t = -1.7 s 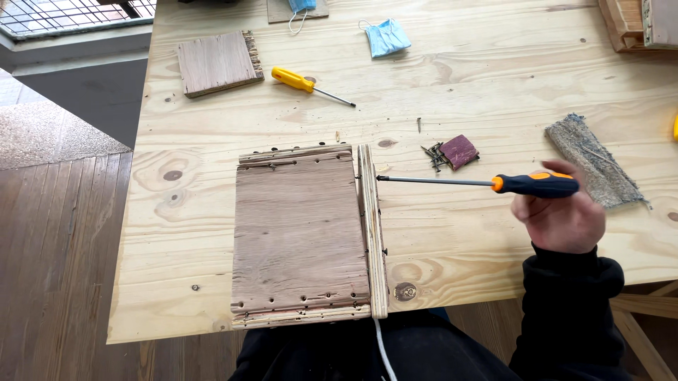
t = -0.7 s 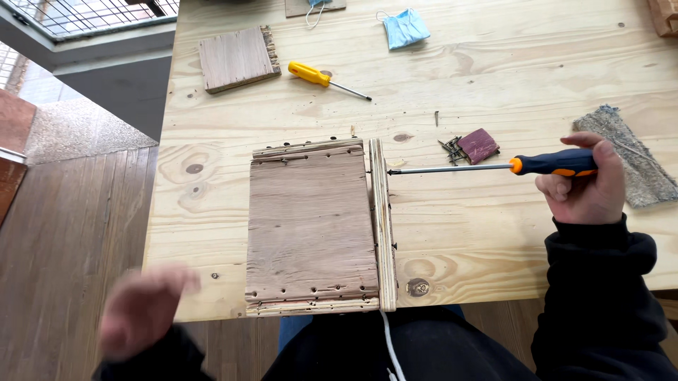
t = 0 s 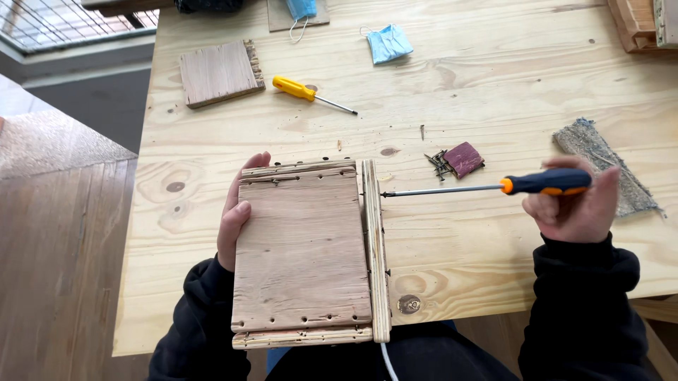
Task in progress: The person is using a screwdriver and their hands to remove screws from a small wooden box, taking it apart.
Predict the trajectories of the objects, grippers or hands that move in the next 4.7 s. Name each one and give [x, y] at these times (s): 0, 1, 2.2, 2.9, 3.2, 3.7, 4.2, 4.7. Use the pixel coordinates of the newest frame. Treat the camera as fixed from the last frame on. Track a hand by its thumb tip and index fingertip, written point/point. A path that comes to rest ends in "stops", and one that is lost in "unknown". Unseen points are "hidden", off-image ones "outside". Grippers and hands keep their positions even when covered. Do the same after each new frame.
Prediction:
navy and orange screwdriver: [512, 185] [511, 181] [517, 188] [518, 187] [526, 213] [516, 221] [516, 222] [518, 216]
right hand: [617, 169]/[548, 163] [606, 167]/[538, 154] [595, 172]/[558, 170] [595, 169]/[558, 170] [592, 196]/[569, 196] [587, 209]/[563, 206] [616, 213]/[561, 209] [595, 211]/[580, 188]

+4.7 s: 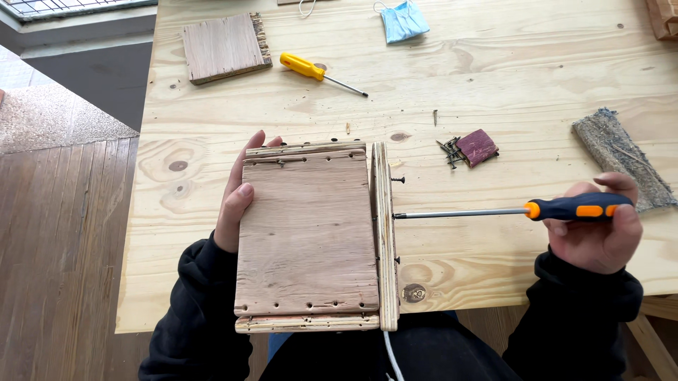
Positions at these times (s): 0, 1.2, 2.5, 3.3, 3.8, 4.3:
navy and orange screwdriver: [537, 210] [540, 192] [543, 194] [552, 273] [562, 283] [564, 274]
right hand: [622, 207]/[606, 182] [660, 187]/[582, 159] [632, 191]/[588, 154] [645, 273]/[610, 261] outside/[614, 273] [666, 295]/[649, 263]

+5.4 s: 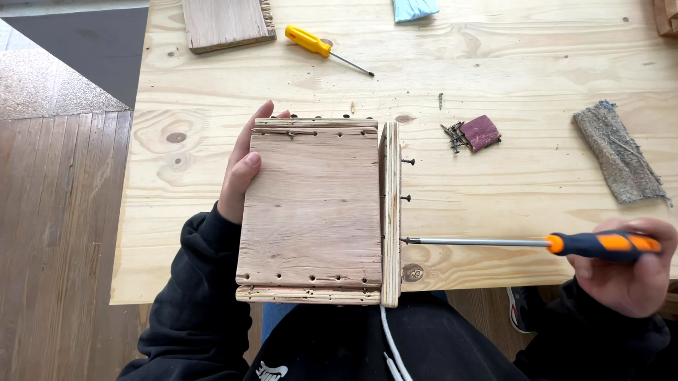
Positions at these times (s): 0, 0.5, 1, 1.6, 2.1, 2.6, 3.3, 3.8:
navy and orange screwdriver: [559, 244] [562, 246] [565, 249] [575, 280] [562, 289] [588, 307] [572, 281] [559, 294]
black screw: [405, 240] [410, 246] [409, 245] [411, 236] [409, 230] [413, 227] [407, 229] [394, 245]
black screw: hidden hidden hidden [406, 275] [405, 269] [409, 267] [404, 269] [387, 285]
left hand: [257, 155]/[270, 106] [256, 159]/[270, 110] [258, 157]/[273, 109] [262, 153]/[275, 103] [265, 152]/[277, 103] [262, 151]/[277, 104] [262, 151]/[276, 103] [254, 153]/[270, 122]
right hand: [647, 259]/[639, 228] [653, 259]/[638, 220] [653, 267]/[640, 221] [677, 287]/[632, 267] [672, 301]/[627, 283] outside outside/[632, 268] [675, 325]/[658, 276]

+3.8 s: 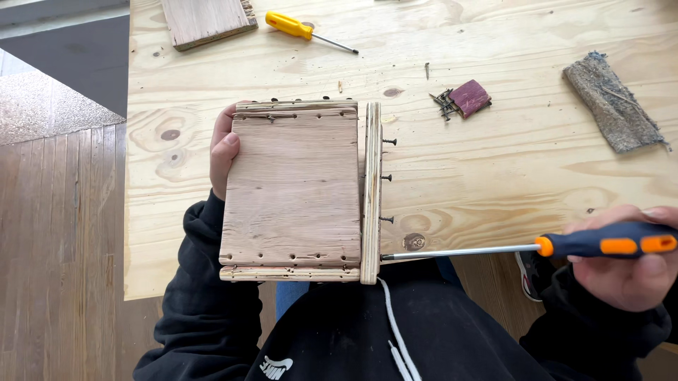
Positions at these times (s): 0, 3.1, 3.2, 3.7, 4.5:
navy and orange screwdriver: [549, 247] [567, 253] [565, 253] [552, 246] [547, 243]
black screw: [382, 257] [409, 250] [406, 252] [396, 255] [396, 253]
right hand: [660, 260]/[643, 216] [562, 253]/[586, 258] [586, 257]/[593, 258] [651, 257]/[624, 201] [649, 255]/[611, 220]

